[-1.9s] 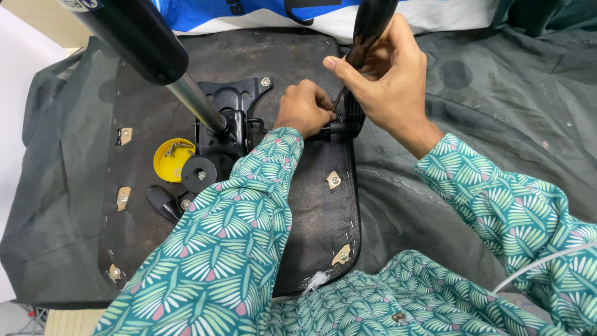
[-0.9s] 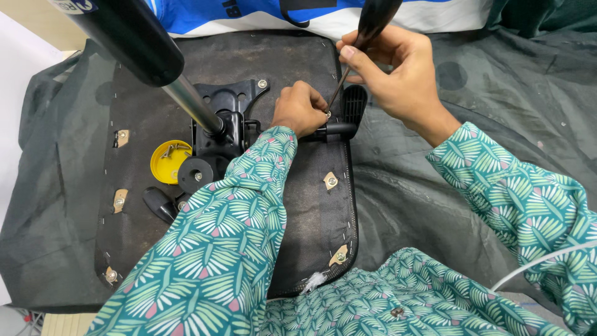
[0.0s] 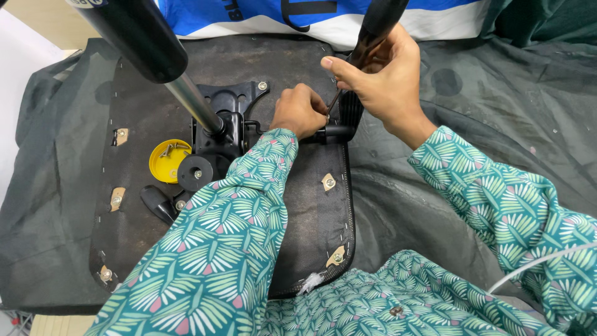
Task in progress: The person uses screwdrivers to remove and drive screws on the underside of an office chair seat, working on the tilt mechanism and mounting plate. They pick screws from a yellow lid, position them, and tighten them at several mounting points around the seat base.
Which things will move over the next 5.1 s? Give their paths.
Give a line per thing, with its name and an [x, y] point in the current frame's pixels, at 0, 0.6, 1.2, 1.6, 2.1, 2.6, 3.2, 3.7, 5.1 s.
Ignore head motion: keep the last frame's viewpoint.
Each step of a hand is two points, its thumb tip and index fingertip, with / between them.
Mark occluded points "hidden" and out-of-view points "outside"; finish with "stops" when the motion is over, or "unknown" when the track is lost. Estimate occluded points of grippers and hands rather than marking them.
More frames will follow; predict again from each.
black-handled screwdriver with thicker shaft: [360, 54] [365, 53] [352, 57] [350, 55] [390, 41] [425, 73] [311, 176] [171, 226] [156, 230]
left hand: [322, 120]/[323, 111] [325, 119]/[322, 110] [327, 120]/[322, 112] [324, 120]/[323, 113] [319, 112]/[322, 103] [308, 147]/[317, 127] [235, 222]/[241, 209] [161, 231]/[164, 220] [158, 202]/[156, 193]
right hand: [329, 60]/[352, 43] [332, 63]/[353, 52] [324, 69]/[342, 58] [332, 71]/[331, 53] [364, 39]/[383, 31] [404, 65]/[408, 55] [285, 182]/[283, 169] [154, 230]/[145, 221] [145, 230]/[135, 219]

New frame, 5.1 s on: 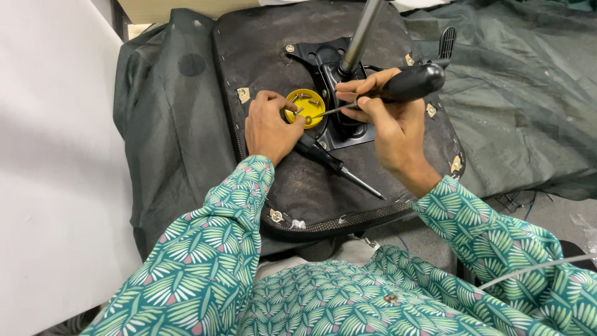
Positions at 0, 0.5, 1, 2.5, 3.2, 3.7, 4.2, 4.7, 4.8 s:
black-handled screwdriver with thicker shaft: [384, 92] [441, 103] [418, 128] [298, 175] [345, 140] [331, 155] [305, 155] [324, 172] [329, 176]
black-handled screwdriver with thinner shaft: [336, 165] [336, 165] [336, 165] [336, 165] [336, 165] [306, 171] [298, 162] [294, 146] [295, 141]
left hand: [300, 117]/[293, 112] [323, 124]/[326, 119] [285, 169]/[294, 158] [285, 213]/[278, 206] [325, 143]/[315, 167] [297, 143]/[298, 169] [283, 137]/[284, 162] [277, 120]/[282, 155] [261, 130]/[276, 161]
right hand: [367, 98]/[363, 88] [422, 109]/[422, 99] [396, 131]/[393, 121] [286, 178]/[290, 163] [347, 148]/[348, 131] [330, 164]/[335, 146] [311, 149]/[312, 139] [293, 152]/[293, 134] [295, 147]/[294, 130]

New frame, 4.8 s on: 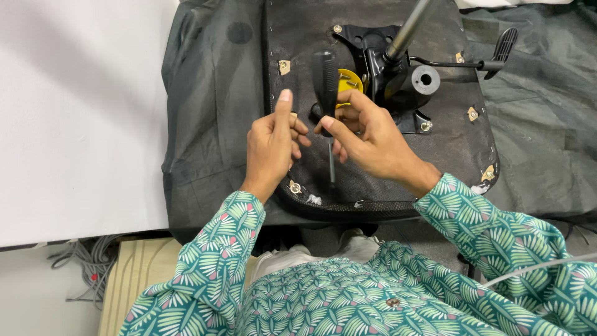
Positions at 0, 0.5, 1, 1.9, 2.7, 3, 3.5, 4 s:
black-handled screwdriver with thinner shaft: [328, 116] [324, 143] [321, 156] [313, 164] [306, 158] [298, 148] [301, 168] [302, 169]
left hand: [294, 100]/[302, 136] [288, 192]/[290, 181] [295, 193]/[294, 184] [296, 196]/[292, 189] [296, 195]/[293, 186] [298, 194]/[292, 184] [295, 188]/[290, 183] [296, 194]/[294, 188]
right hand: [326, 123]/[327, 106] [318, 154]/[327, 119] [310, 171]/[312, 142] [292, 187]/[289, 150] [296, 184]/[297, 148] [295, 168]/[291, 142] [306, 186]/[309, 176] [307, 188]/[311, 180]

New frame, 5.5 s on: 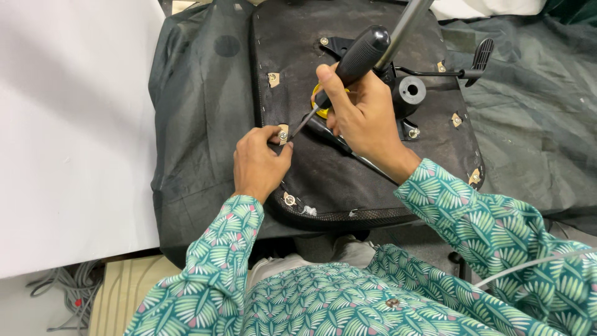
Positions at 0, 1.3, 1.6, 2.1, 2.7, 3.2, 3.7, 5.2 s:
black-handled screwdriver with thinner shaft: [334, 89] [298, 95] [301, 89] [326, 51] [310, 44] [295, 38] [290, 32] [342, 32]
left hand: [287, 144]/[279, 133] [289, 136]/[284, 132] [289, 136]/[285, 132] [283, 98]/[276, 88] [281, 85]/[278, 85] [283, 83]/[278, 84] [281, 84]/[275, 85] [278, 88]/[281, 83]
right hand: [326, 75]/[324, 85] [288, 114]/[297, 96] [290, 108]/[289, 80] [316, 61]/[325, 39] [298, 55]/[308, 34] [285, 46]/[294, 21] [279, 44]/[286, 22] [331, 45]/[329, 11]

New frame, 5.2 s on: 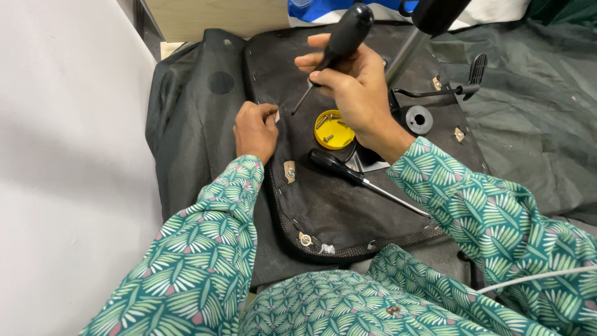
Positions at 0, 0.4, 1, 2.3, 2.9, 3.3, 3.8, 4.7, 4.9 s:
black-handled screwdriver with thinner shaft: [328, 61] [394, 105] [466, 155] [554, 170] [542, 164] [547, 165] [551, 178] [532, 167] [536, 166]
left hand: [272, 113]/[275, 108] [302, 135]/[300, 121] [403, 187]/[401, 178] [482, 195]/[475, 189] [482, 194]/[474, 190] [484, 194]/[475, 191] [488, 196]/[476, 193] [491, 198]/[478, 197] [491, 199]/[479, 197]
right hand: [319, 73]/[314, 42] [382, 112]/[382, 90] [452, 166]/[451, 145] [542, 178]/[543, 157] [520, 172]/[529, 159] [527, 175]/[531, 151] [517, 184]/[531, 174] [526, 184]/[526, 157] [527, 184]/[527, 161]

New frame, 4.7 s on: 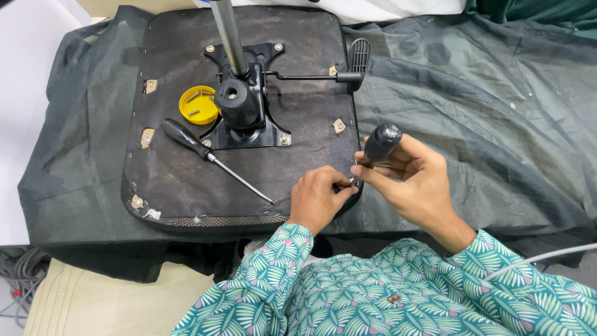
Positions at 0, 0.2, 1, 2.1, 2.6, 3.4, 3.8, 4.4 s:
black-handled screwdriver with thicker shaft: [209, 156] [209, 156] [209, 156] [209, 156] [212, 161] [249, 142] [303, 139] [375, 92]
black-handled screwdriver with thinner shaft: [371, 154] [371, 153] [355, 173] [309, 160] [302, 161] [286, 155] stops
left hand: [356, 189]/[347, 187] [357, 189]/[348, 187] [351, 191]/[345, 187] [220, 151]/[214, 172] [206, 144]/[187, 155] [254, 138]/[233, 122] [320, 137]/[294, 110] [313, 178]/[313, 162]
right hand: [361, 172]/[366, 143] [359, 172]/[362, 147] [355, 191]/[355, 179] [303, 167]/[299, 151] [297, 168]/[296, 152] [286, 142]/[277, 135] [294, 107]/[290, 122] [380, 51]/[372, 64]

